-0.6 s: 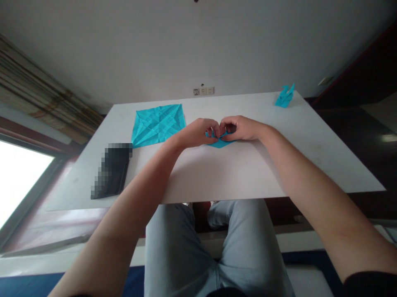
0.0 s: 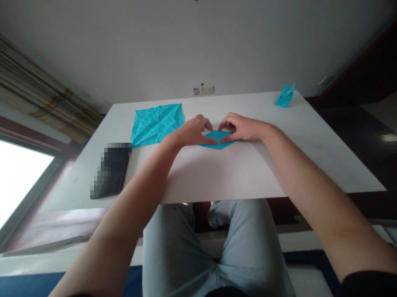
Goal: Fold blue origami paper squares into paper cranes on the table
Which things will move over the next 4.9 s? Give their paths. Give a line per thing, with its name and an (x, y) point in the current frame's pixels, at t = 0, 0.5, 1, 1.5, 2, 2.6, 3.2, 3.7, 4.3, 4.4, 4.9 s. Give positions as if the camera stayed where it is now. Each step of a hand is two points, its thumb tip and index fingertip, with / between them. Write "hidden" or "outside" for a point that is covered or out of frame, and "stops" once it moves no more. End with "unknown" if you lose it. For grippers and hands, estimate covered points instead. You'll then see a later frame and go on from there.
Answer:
blue origami paper crane: (217, 139) (217, 140) (218, 140) (220, 121) (219, 130) stops
left hand: (216, 144)/(211, 131) (215, 145)/(206, 137) (215, 148)/(210, 136) (211, 129)/(210, 126) (206, 133)/(213, 130) (217, 137)/(217, 137) (218, 135)/(216, 129) (217, 136)/(217, 130) stops
right hand: (220, 144)/(219, 134) (221, 145)/(223, 134) (224, 146)/(227, 140) (222, 127)/(223, 121) (225, 134)/(223, 131) (224, 139)/(225, 136) (223, 136)/(219, 130) (221, 136)/(221, 131) stops

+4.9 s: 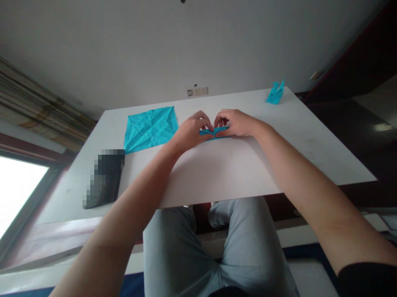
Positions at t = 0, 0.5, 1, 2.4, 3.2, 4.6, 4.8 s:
blue origami paper crane: (215, 132) (215, 132) (215, 135) (213, 110) (220, 97) (213, 114) (214, 117)
left hand: (212, 137)/(212, 132) (212, 137)/(211, 133) (211, 138)/(212, 135) (212, 116)/(205, 117) (215, 113)/(211, 113) (210, 107)/(204, 106) (206, 109)/(207, 107)
right hand: (215, 138)/(217, 129) (214, 137)/(215, 132) (216, 139)/(217, 134) (214, 109)/(220, 102) (214, 112)/(215, 102) (212, 112)/(217, 103) (213, 106)/(213, 109)

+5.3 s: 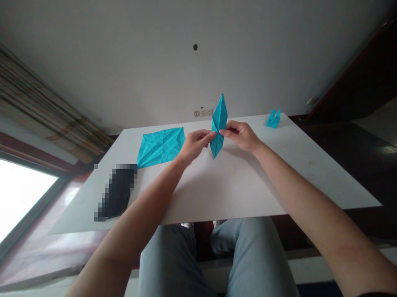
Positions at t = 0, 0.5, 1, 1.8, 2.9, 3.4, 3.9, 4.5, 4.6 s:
left hand: (218, 133)/(215, 137) (217, 132)/(212, 133) (217, 136)/(208, 133) (217, 134)/(209, 132) (217, 136)/(212, 137) (217, 136)/(213, 138) (218, 134)/(212, 134) (219, 135)/(205, 128) (218, 135)/(206, 128)
right hand: (217, 132)/(222, 135) (218, 133)/(222, 130) (216, 136)/(218, 132) (216, 135)/(220, 133) (215, 137)/(220, 132) (215, 138)/(219, 137) (215, 134)/(220, 133) (218, 131)/(223, 117) (217, 133)/(222, 118)

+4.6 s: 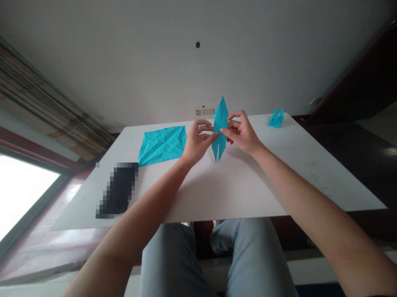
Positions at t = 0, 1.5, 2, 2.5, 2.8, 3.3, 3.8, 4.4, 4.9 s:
blue origami paper crane: (220, 129) (219, 130) (216, 129) (218, 120) (216, 128) (217, 128) (217, 126) (213, 129) (216, 126)
left hand: (220, 134)/(208, 126) (220, 135)/(214, 124) (217, 132)/(216, 130) (218, 130)/(215, 128) (216, 129)/(212, 128) (218, 130)/(208, 125) (216, 131)/(208, 122) (220, 134)/(211, 131) (219, 134)/(211, 133)
right hand: (220, 131)/(225, 117) (219, 136)/(219, 122) (223, 131)/(218, 129) (220, 133)/(223, 129) (218, 139)/(222, 130) (219, 134)/(226, 125) (219, 133)/(226, 127) (217, 141)/(219, 135) (219, 133)/(220, 131)

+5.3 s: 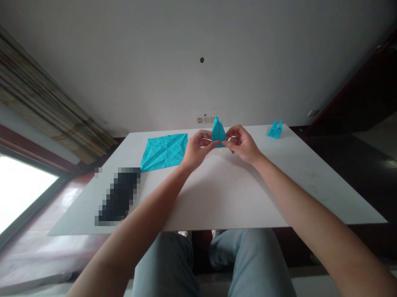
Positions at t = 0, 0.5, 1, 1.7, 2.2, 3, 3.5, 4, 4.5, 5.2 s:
blue origami paper crane: (218, 133) (221, 132) (223, 129) (221, 137) (218, 136) (220, 140) (220, 141) (219, 150) (219, 152) (223, 148)
left hand: (221, 142)/(211, 137) (223, 144)/(213, 135) (219, 140)/(212, 138) (221, 142)/(215, 140) (221, 139)/(219, 143) (214, 140)/(217, 140) (222, 144)/(209, 137) (219, 137)/(210, 136) (212, 132)/(204, 127) (224, 146)/(218, 152)
right hand: (221, 143)/(228, 136) (223, 140)/(228, 134) (223, 141)/(225, 137) (225, 139)/(229, 133) (221, 141)/(221, 139) (224, 139)/(222, 141) (221, 142)/(225, 135) (217, 150)/(220, 148) (216, 152)/(221, 151) (226, 138)/(228, 128)

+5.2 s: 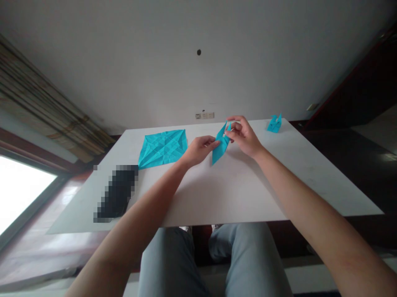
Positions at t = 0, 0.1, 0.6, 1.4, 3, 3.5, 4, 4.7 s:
blue origami paper crane: (221, 144) (220, 143) (218, 143) (220, 141) (253, 135) stops
creased blue paper square: (163, 148) (163, 148) (163, 148) (163, 148) (167, 160) (198, 192) (219, 213) (213, 192)
left hand: (222, 141)/(216, 148) (222, 141)/(216, 147) (222, 140)/(216, 143) (214, 133)/(213, 135) (194, 160)/(184, 151) (212, 188)/(207, 172) (214, 195)/(206, 177) (198, 176)/(190, 176)
right hand: (224, 133)/(226, 123) (226, 132)/(228, 123) (226, 131)/(230, 129) (225, 130)/(228, 133) unknown

